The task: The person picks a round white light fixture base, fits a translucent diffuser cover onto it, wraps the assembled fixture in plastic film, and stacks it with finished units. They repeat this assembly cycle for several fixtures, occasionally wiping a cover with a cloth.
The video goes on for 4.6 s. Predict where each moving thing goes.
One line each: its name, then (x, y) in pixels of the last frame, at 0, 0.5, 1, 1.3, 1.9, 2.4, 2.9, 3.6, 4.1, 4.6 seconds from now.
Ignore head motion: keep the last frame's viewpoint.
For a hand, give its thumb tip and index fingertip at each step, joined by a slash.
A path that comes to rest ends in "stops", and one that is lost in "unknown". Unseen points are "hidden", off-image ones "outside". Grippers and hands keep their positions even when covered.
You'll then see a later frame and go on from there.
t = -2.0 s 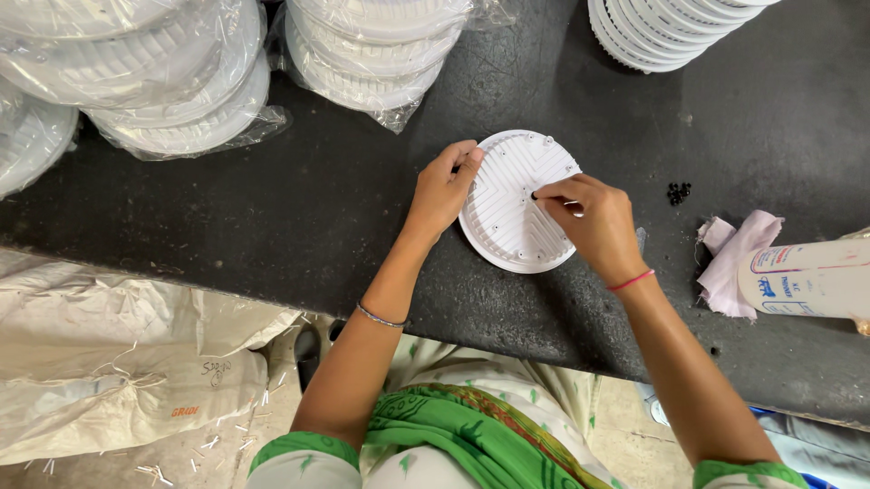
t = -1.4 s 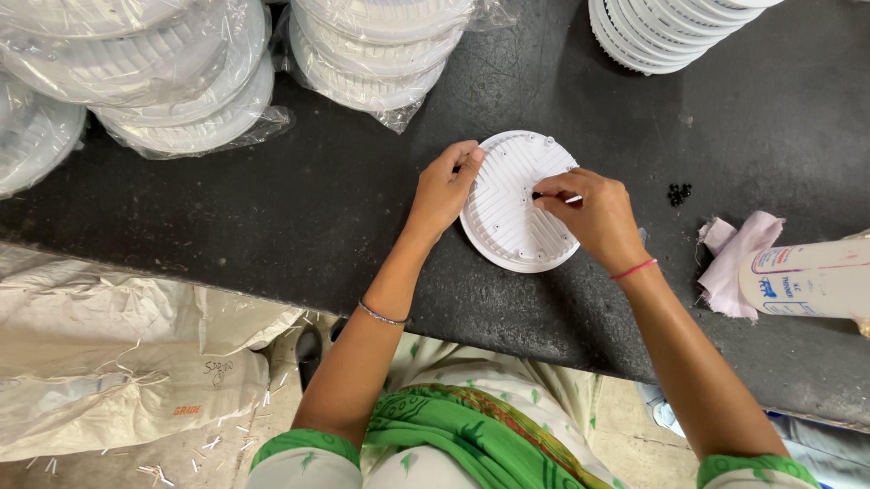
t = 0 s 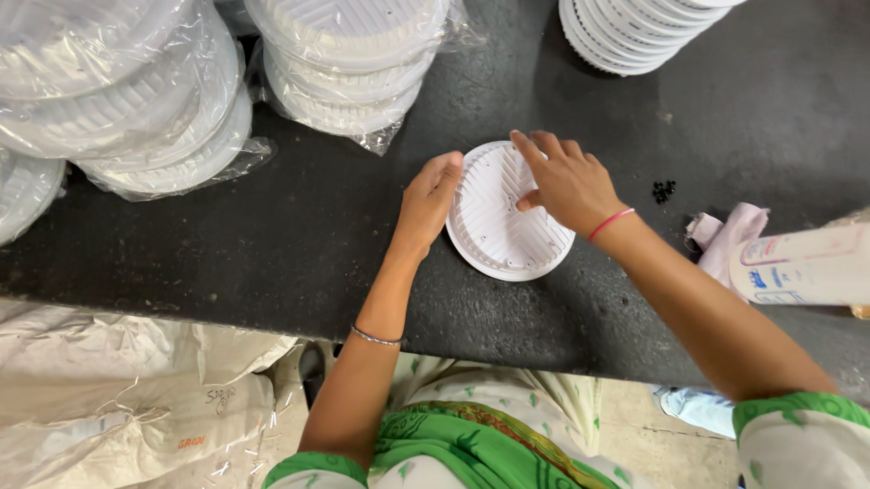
round white fixture base: (510, 211) (518, 209) (540, 233) (541, 231) (515, 203) (518, 179) outside outside stops
round white fixture base: (351, 22) (351, 22) (351, 22) (351, 22) (351, 22) (351, 22) (351, 22) (351, 22) outside (543, 203)
round white fixture base: (348, 84) (348, 84) (348, 84) (348, 84) (348, 84) (348, 84) (348, 84) (348, 84) (367, 81) (489, 197)
clear plastic bag: (357, 35) (357, 35) (357, 35) (357, 35) (357, 35) (357, 35) (357, 35) (357, 35) outside (526, 216)
small black grommet: hidden (521, 214) (527, 230) (528, 228) (502, 203) (505, 180) outside outside stops
left hand: (459, 162)/(454, 158) (475, 201)/(457, 156) (421, 195)/(447, 143) (414, 185)/(476, 158) (427, 188)/(443, 146) (441, 193)/(440, 141) (433, 227)/(437, 178) (355, 152)/(330, 117) (330, 33)/outside (518, 201)/(469, 121)
right hand: (523, 211)/(516, 132) (610, 202)/(570, 194) (688, 214)/(606, 170) (697, 206)/(610, 162) (585, 247)/(593, 211) (525, 259)/(513, 244) outside (604, 1)/outside outside (510, 192)/(532, 114)

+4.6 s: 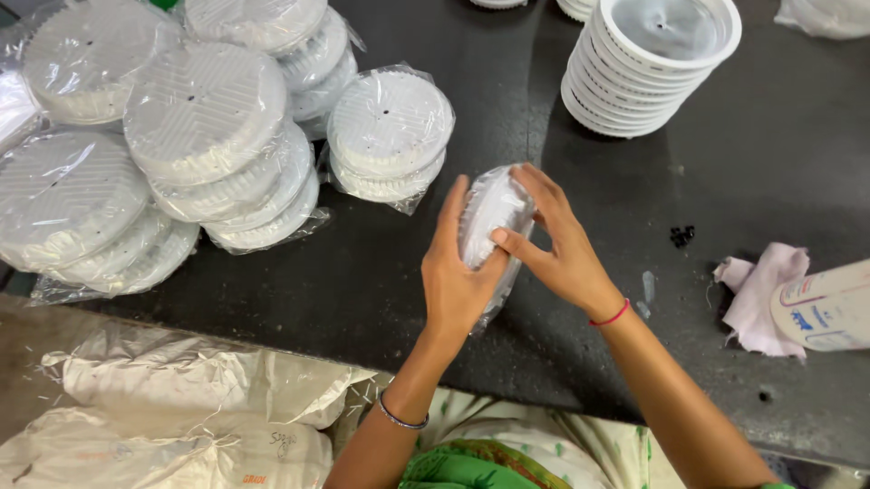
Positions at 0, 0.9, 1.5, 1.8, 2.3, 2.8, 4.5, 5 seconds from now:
round white fixture base: (506, 231) (537, 262) (541, 256) (564, 266) (575, 291) (565, 303) (553, 246) (553, 246)
round white fixture base: (476, 234) (501, 261) (495, 258) (513, 296) (553, 320) (553, 333) (605, 272) hidden
clear plastic bag: (493, 242) (520, 261) (526, 242) (570, 261) (590, 295) (579, 301) hidden hidden
left hand: (507, 238)/(462, 179) (499, 240)/(497, 235) (491, 240)/(476, 218) (536, 230)/(527, 229) (618, 290)/(619, 283) (493, 249)/(510, 250) (326, 342)/(320, 326) (344, 345)/(339, 332)
right hand: (504, 233)/(519, 171) (562, 254)/(560, 250) (616, 244)/(593, 221) (634, 229)/(631, 219) (643, 285)/(647, 274) (637, 279)/(628, 276) unknown

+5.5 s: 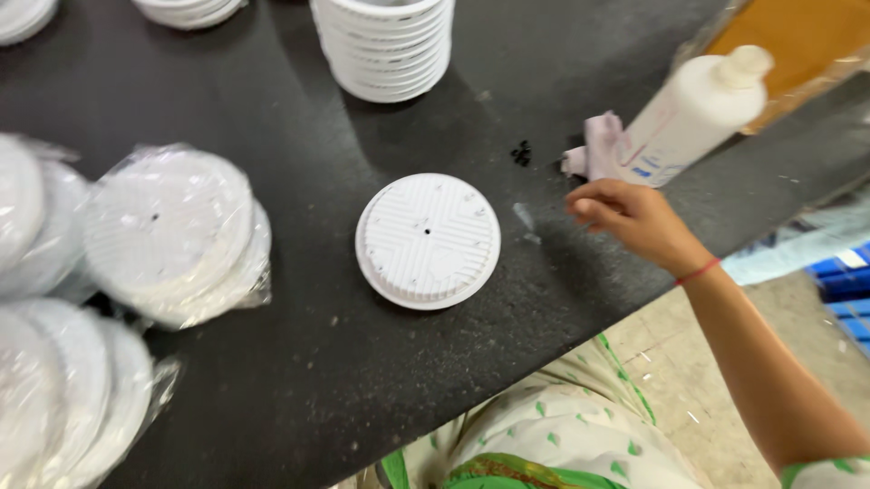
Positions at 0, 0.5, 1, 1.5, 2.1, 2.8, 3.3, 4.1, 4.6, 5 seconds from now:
round white fixture base: (428, 238) (428, 238) (428, 238) (428, 238) (428, 238) (428, 238) (428, 238) (453, 229) (488, 188) (457, 210)
small black grommet: hidden hidden hidden hidden (432, 224) (433, 222) (441, 222) (453, 221) (494, 200) (451, 212)
right hand: (583, 206)/(572, 201) (586, 177)/(581, 170) (532, 162)/(527, 151) (520, 148)/(523, 143) (440, 225)/(435, 216) (438, 207)/(422, 184) (445, 224)/(392, 181) (518, 193)/(513, 175) (590, 147)/(536, 157) (577, 131)/(496, 128)

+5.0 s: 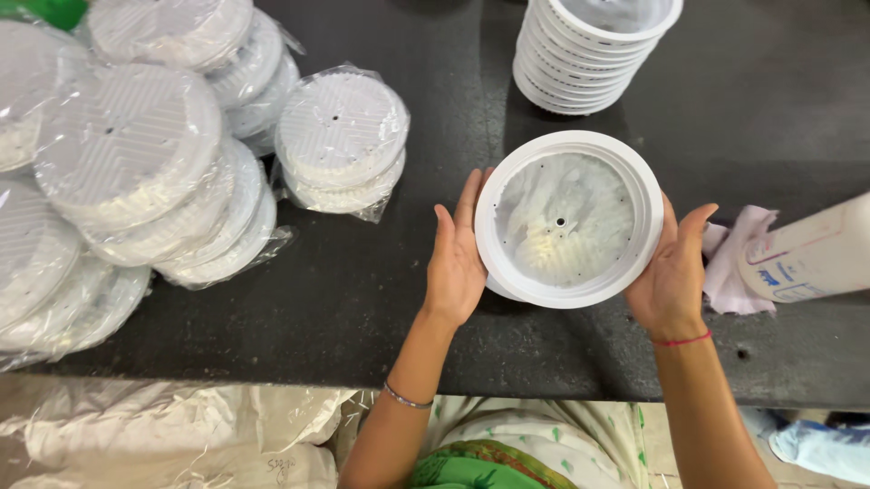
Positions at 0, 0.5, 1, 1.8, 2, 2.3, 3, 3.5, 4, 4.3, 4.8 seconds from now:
round white fixture base: (568, 220) (518, 194) (482, 179) outside outside outside outside stops
round white fixture base: (510, 288) (510, 288) (510, 288) (510, 288) (510, 288) (510, 288) (517, 217) (530, 248) (533, 263) (529, 263) (507, 267)
small black grommet: (560, 221) (514, 197) (480, 184) outside outside outside stops
left hand: (439, 203)/(482, 168) (441, 190)/(455, 163) (424, 195)/(429, 161) (379, 189)/(402, 159) (382, 188)/(405, 160) (390, 186)/(415, 161) (384, 194)/(410, 176) (435, 197)/(471, 192) (456, 211)/(466, 203) (458, 211)/(469, 203) (467, 211)/(477, 202)
right hand: (715, 206)/(634, 173) (620, 184)/(602, 159) (511, 266)/(508, 238) (624, 18)/(613, 5) (618, 16)/(612, 1) (614, 31)/(599, 12) (507, 296)/(503, 275) (588, 207)/(569, 207) (668, 204)/(663, 187) (660, 202)/(651, 193) (667, 187)/(667, 181)

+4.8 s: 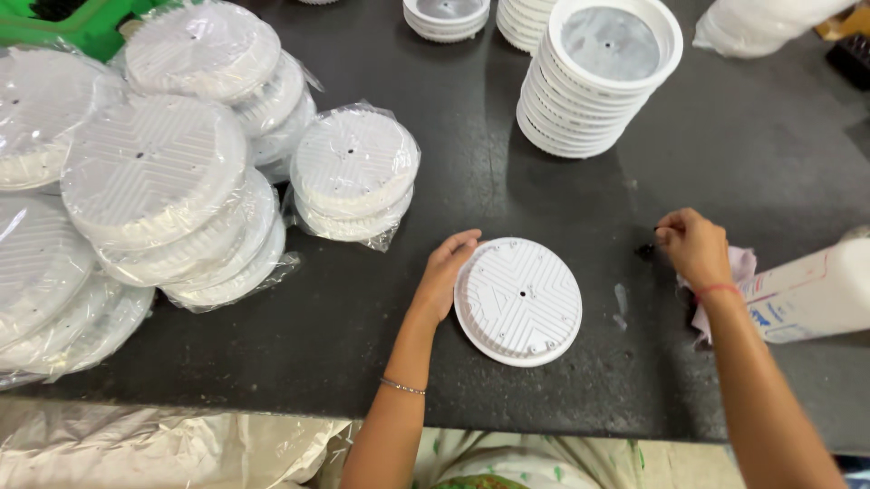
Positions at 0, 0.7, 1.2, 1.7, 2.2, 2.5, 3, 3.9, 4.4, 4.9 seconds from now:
round white fixture base: (519, 299) (520, 299) (516, 297) (515, 297) (518, 299) (517, 298) (517, 299) (545, 303) (538, 300) (545, 292)
small black grommet: (657, 228) (538, 269) (526, 293) (526, 292) (526, 294) hidden hidden (536, 300) (531, 297) (535, 291)
left hand: (472, 243)/(480, 235) (477, 244)/(482, 235) (479, 241)/(485, 234) (479, 242)/(484, 233) (479, 241)/(484, 233) (478, 240)/(483, 233) (483, 247)/(483, 234) (422, 240)/(428, 204) (416, 247)/(476, 221) (467, 254)/(480, 221)
right hand: (661, 227)/(661, 222) (544, 275)/(546, 266) (539, 296)/(536, 289) (537, 300)/(533, 293) (538, 281)/(535, 234) (530, 301)/(506, 229) (527, 298)/(500, 233) (681, 251)/(606, 223) (654, 243)/(590, 214) (668, 236)/(595, 210)

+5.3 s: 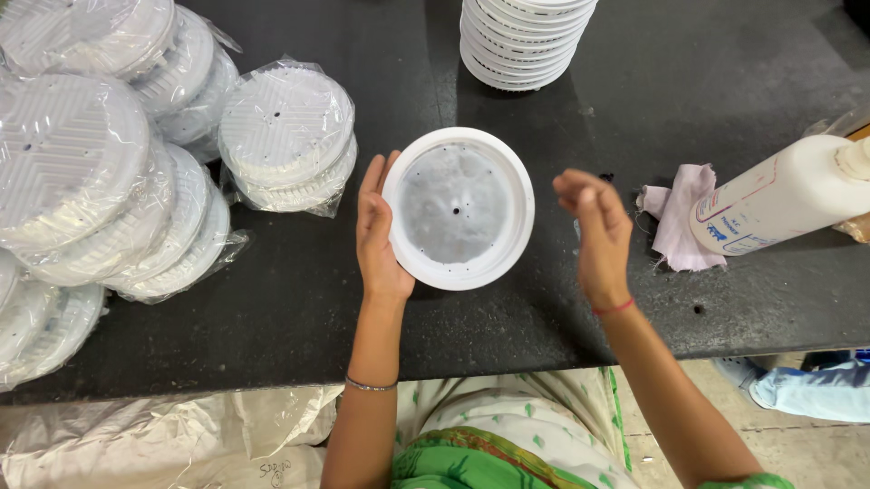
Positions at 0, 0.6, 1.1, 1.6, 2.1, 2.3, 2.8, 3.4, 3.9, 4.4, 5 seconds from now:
round white fixture base: (457, 209) (449, 205) (455, 213) (460, 232) (468, 234) (467, 234) (458, 236) (459, 236) (459, 235) (461, 236) (469, 233)
small black grommet: (455, 211) (448, 206) (454, 215) (462, 233) (466, 235) (465, 235) (461, 237) (462, 237) stops
pale pink cloth: (681, 219) (681, 219) (681, 219) (673, 200) (675, 199) (673, 223) outside (865, 142) outside outside hidden
white plastic bottle: (780, 197) (780, 197) (780, 197) (780, 197) (780, 197) (780, 197) (780, 197) (768, 197) (785, 208) (869, 273) (791, 183)
left hand: (370, 197)/(382, 158) (359, 197)/(370, 160) (369, 201)/(379, 167) (394, 202)/(404, 180) (393, 207)/(404, 187) (395, 207)/(402, 187) (386, 206)/(396, 188) (382, 204)/(395, 189) (381, 205)/(395, 189) (384, 203)/(399, 189) (423, 213)/(395, 185)
right hand: (586, 193)/(566, 179) (460, 297)/(449, 277) (481, 292)/(473, 273) (639, 229)/(676, 216) (675, 205)/(680, 199) (698, 232)/(695, 220) outside (840, 168)/outside outside outside (799, 152)/(790, 138)

